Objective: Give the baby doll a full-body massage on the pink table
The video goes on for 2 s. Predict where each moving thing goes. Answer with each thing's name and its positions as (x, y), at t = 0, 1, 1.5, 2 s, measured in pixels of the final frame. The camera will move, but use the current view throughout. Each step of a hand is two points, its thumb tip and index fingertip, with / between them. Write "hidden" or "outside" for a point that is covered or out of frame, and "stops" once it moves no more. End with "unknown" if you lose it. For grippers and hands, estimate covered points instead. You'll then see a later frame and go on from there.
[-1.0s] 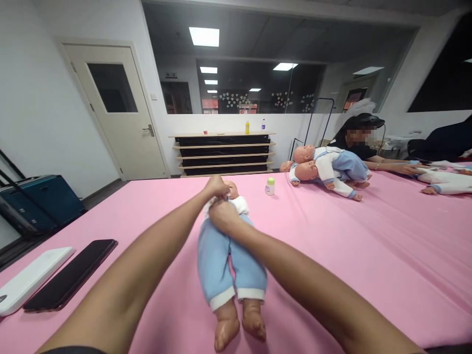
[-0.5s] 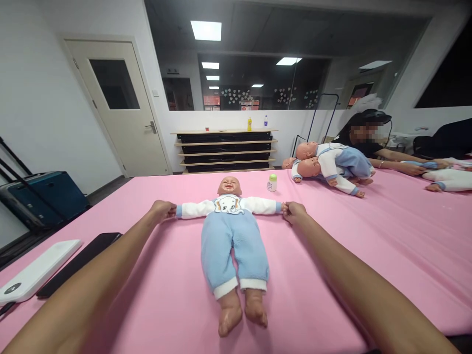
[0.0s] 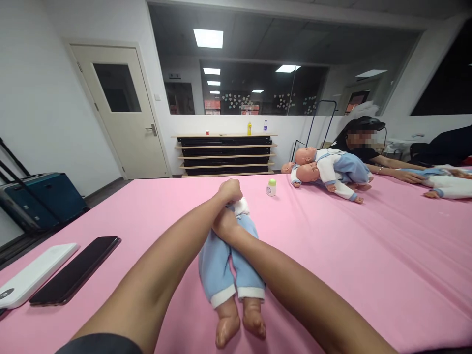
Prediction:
left hand: (235, 197)/(236, 194) (214, 187)/(211, 186) unknown
right hand: (216, 212)/(214, 214) (243, 190)/(243, 189) (264, 186)/(263, 188) unknown

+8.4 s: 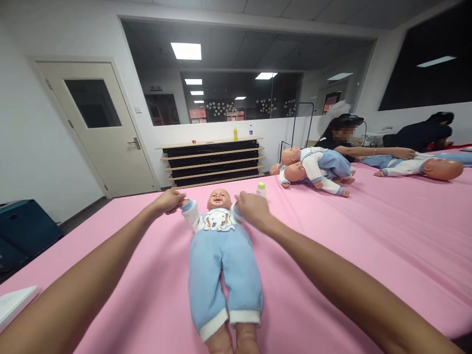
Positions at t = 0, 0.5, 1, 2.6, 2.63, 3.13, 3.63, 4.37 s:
left hand: (189, 196)/(181, 203) (174, 207)/(166, 213) (215, 199)/(206, 204) unknown
right hand: (241, 199)/(243, 201) (269, 193)/(271, 202) (217, 221)/(218, 222) (277, 204)/(276, 213) (277, 205)/(276, 214) (218, 217)/(217, 217) (276, 205)/(277, 215) (218, 215)/(216, 212)

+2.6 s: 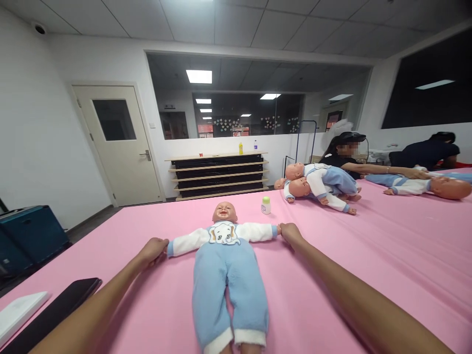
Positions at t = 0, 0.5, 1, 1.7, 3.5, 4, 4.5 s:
left hand: (170, 237)/(165, 246) (222, 208)/(217, 213) (170, 232)/(165, 243) (221, 209)/(214, 213) (198, 203)/(191, 210) (200, 202)/(191, 210) unknown
right hand: (281, 219)/(281, 229) (224, 229)/(222, 229) (280, 219)/(281, 229) (223, 227)/(222, 224) (255, 200)/(255, 206) (247, 209)/(248, 211) (286, 231)/(286, 237)

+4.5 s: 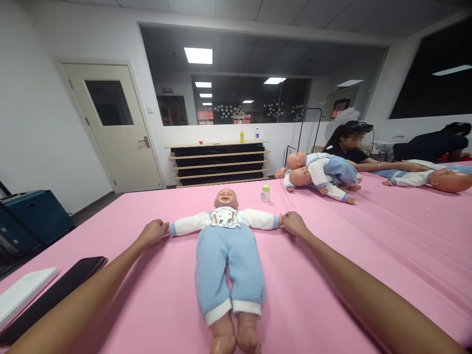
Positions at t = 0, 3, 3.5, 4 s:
baby doll in blue and white outfit: (228, 247) (225, 233) (223, 234) (229, 230)
right hand: (285, 219)/(284, 225) (276, 226)/(275, 223) (274, 218)/(277, 210) (258, 190)/(259, 196)

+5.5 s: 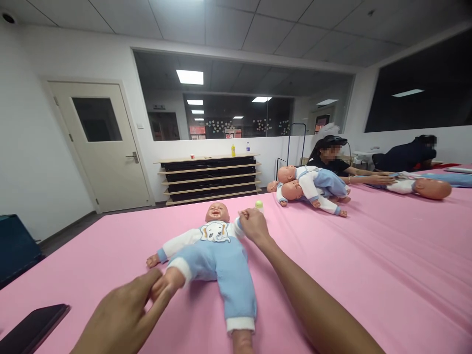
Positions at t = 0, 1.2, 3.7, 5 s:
left hand: (178, 273)/(163, 290) (167, 299)/(157, 315) unknown
right hand: (244, 213)/(243, 218) (253, 212)/(251, 217) (270, 219)/(265, 224) (272, 226)/(274, 227)

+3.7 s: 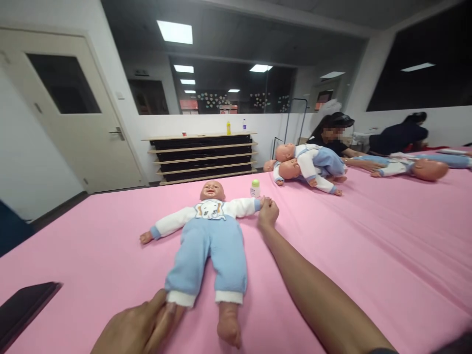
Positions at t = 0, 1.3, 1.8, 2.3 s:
right hand: (267, 197)/(261, 202) (268, 204)/(270, 205) (261, 213)/(272, 206) (215, 318)/(230, 266)

